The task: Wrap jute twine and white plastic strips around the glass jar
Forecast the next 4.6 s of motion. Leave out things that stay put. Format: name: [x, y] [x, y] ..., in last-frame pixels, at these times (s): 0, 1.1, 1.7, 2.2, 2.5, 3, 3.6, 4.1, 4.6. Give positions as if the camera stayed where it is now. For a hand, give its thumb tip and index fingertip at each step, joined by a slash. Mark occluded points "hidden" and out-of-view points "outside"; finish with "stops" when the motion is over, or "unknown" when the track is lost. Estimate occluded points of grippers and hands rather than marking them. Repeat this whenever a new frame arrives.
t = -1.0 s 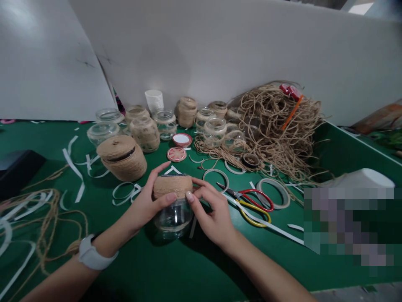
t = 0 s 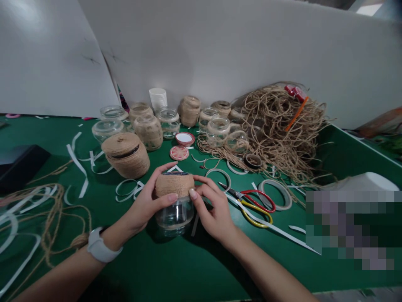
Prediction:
left hand: [180, 193]/[175, 165] [180, 194]/[174, 163] [178, 185]/[172, 164] [182, 193]/[175, 169] [182, 192]/[166, 160] [179, 193]/[170, 162] [181, 191]/[177, 177] [176, 180]/[181, 174] [173, 182]/[174, 175]
right hand: [193, 192]/[192, 205] [195, 190]/[192, 201] [197, 188]/[195, 202] [196, 188]/[196, 201] [196, 187]/[195, 200] [194, 189]/[194, 201] [194, 187]/[194, 199] [192, 185]/[193, 198] [203, 185]/[209, 182]

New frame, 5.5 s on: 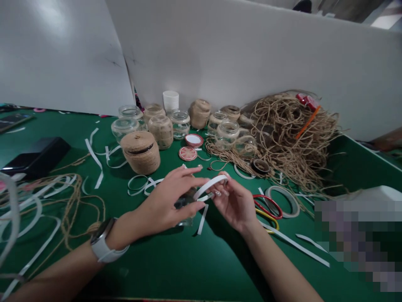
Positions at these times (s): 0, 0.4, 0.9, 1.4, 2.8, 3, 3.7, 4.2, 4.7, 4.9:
thin roll of white double-sided tape: [211, 189] [215, 195] [207, 154] [211, 157] [209, 164] [210, 162] [206, 163] [212, 161] [222, 161] [223, 161]
left hand: [202, 200]/[210, 185] [221, 211]/[219, 203] [205, 156]/[216, 150] [204, 164]/[207, 172] [214, 168]/[205, 177] [216, 162]/[203, 175] [211, 163]/[212, 171] [215, 157]/[214, 171] [216, 140]/[195, 158] [205, 141]/[192, 161]
right hand: [224, 172]/[227, 184] [228, 175]/[218, 196] [209, 139]/[219, 154] [211, 141]/[224, 157] [208, 135]/[218, 162] [208, 133]/[216, 161] [211, 131]/[217, 160] [220, 126]/[220, 151] [206, 133]/[205, 143] [205, 137]/[208, 147]

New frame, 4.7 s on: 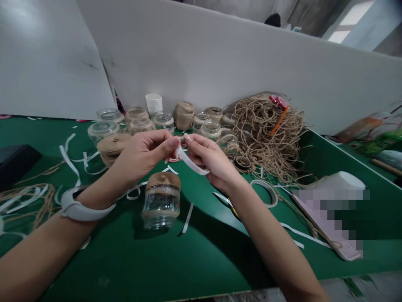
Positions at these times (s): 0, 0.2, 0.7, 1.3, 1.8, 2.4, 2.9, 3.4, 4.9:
thin roll of white double-sided tape: [194, 159] [197, 159] [199, 162] [195, 164] [195, 166] [198, 166] [199, 170] [205, 177] [206, 185]
left hand: [188, 139]/[171, 158] [180, 142]/[170, 161] [178, 151]/[168, 165] [173, 156]/[168, 168] [174, 158]/[169, 171] [176, 165]/[172, 168] [165, 153]/[165, 157] [164, 159]/[167, 160] [192, 192]/[189, 196]
right hand: [181, 133]/[183, 144] [181, 138]/[186, 147] [181, 142]/[188, 151] [177, 145]/[187, 156] [175, 145]/[186, 156] [179, 143]/[186, 155] [181, 147]/[185, 159] [187, 157]/[191, 166] [200, 198]/[190, 187]

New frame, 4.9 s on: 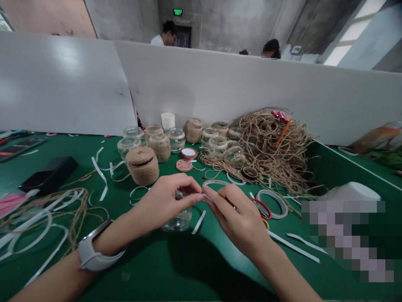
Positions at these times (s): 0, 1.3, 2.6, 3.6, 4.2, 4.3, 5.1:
glass jar partly wrapped in jute twine: [177, 213] [177, 213] [175, 206] [176, 203] stops
short piece of white tape: [204, 196] [183, 172] [183, 178] [186, 187] [187, 193] stops
left hand: [204, 194]/[202, 198] [177, 164]/[188, 166] [174, 169]/[187, 179] [164, 163]/[173, 170] [183, 188]/[188, 183] stops
right hand: [211, 199]/[202, 189] [204, 180]/[201, 177] [189, 177]/[186, 179] [190, 188]/[195, 193] [188, 192]/[193, 197] stops

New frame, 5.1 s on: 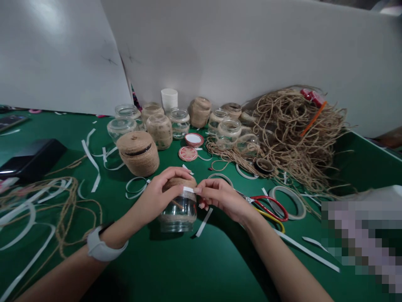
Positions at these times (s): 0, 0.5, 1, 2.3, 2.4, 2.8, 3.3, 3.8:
glass jar partly wrapped in jute twine: [179, 206] [177, 205] [173, 207] [185, 211] stops
left hand: [185, 185]/[192, 179] [187, 185]/[187, 181] [188, 185]/[189, 179] [189, 176]/[199, 173] [189, 177]/[200, 175] [191, 178]/[201, 176] stops
right hand: [192, 191]/[197, 195] [191, 194]/[202, 195] [189, 194]/[200, 193] [191, 188]/[204, 193] [191, 190]/[206, 196] [194, 190]/[205, 197] stops

